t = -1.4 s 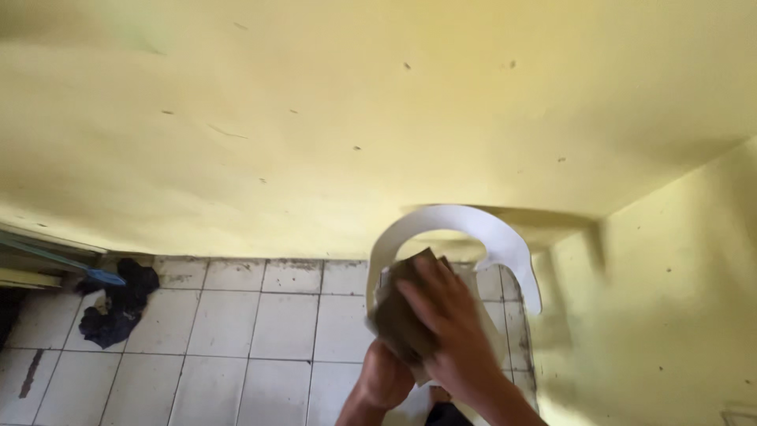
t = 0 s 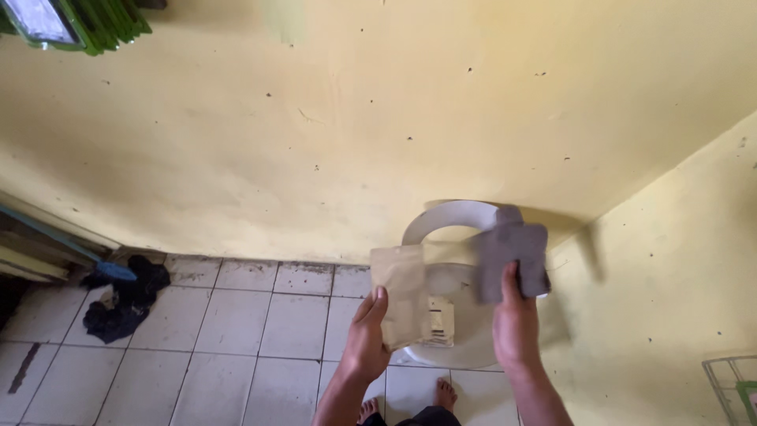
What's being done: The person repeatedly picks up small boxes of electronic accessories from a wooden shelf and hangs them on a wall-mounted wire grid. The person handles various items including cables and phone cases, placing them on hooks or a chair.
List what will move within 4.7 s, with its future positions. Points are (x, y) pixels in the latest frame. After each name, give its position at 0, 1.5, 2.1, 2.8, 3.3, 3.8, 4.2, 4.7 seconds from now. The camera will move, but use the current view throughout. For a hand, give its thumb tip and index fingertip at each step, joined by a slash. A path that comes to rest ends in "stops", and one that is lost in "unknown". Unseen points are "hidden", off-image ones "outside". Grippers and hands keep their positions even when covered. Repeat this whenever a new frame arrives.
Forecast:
dark brown wiping cloth: (511, 263) (448, 285) (435, 307) (398, 297) (473, 338) stops
white pouch with black phone battery: (399, 295) (349, 241) (336, 283) (333, 333) (329, 336) (326, 345) (300, 355) hidden
left hand: (379, 292)/(398, 288) (337, 244)/(354, 243) (312, 280)/(332, 278) (320, 329)/(330, 330) (316, 323)/(325, 317) (313, 340)/(315, 323) (275, 347)/(279, 334) outside
right hand: (498, 264)/(489, 244) (445, 273)/(454, 262) (431, 301)/(439, 300) (399, 308)/(404, 301) (347, 307)/(343, 294) (346, 323)/(343, 298) (328, 339)/(315, 325) unknown

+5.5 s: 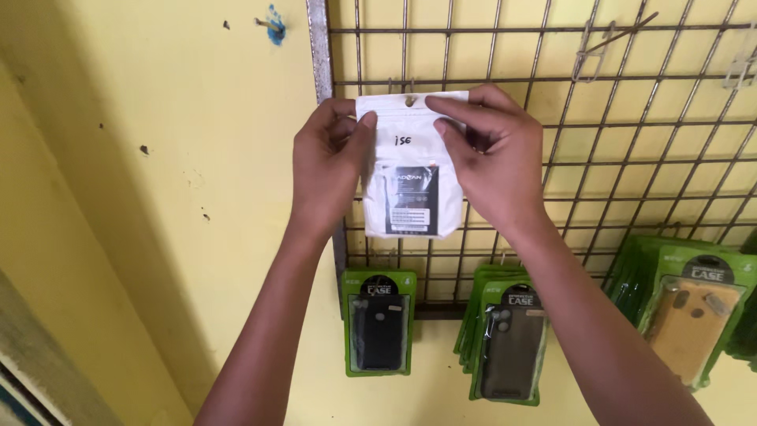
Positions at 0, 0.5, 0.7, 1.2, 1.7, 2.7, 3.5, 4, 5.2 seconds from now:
dark brown wiping cloth: (452, 347) (452, 347) (452, 347) (452, 347) (452, 347) outside outside outside outside
white pouch with black phone battery: (412, 164) (403, 163) (375, 156) hidden hidden hidden hidden hidden hidden
cream pouch with cable accessory: (390, 324) (390, 324) (390, 324) (390, 324) (390, 324) (390, 324) (472, 411) (487, 424) outside
left hand: (372, 118)/(370, 116) (384, 142)/(362, 125) (361, 205)/(315, 163) outside outside outside outside outside outside
right hand: (440, 128)/(432, 103) (424, 164)/(419, 123) (436, 220)/(438, 175) outside outside outside outside outside outside

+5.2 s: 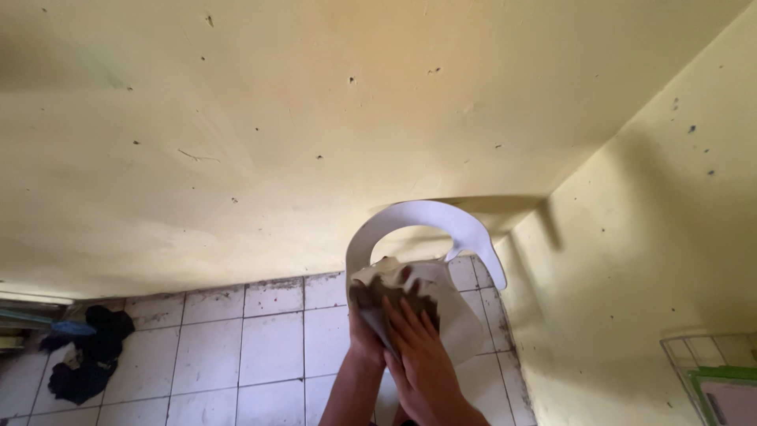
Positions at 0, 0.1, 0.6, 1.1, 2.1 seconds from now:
dark brown wiping cloth: (393, 311) (386, 324) (514, 287) (370, 351) (415, 281)
cream pouch with cable accessory: (381, 282) (373, 290) (403, 317) (376, 309) (330, 355)
left hand: (358, 285)/(390, 267) (340, 276)/(384, 270) (376, 289)/(396, 283) (342, 307)/(376, 292) (304, 328)/(311, 314)
right hand: (390, 351)/(386, 319) (411, 360)/(402, 337) (486, 309)/(491, 287) (384, 386)/(366, 352) (383, 319)/(382, 315)

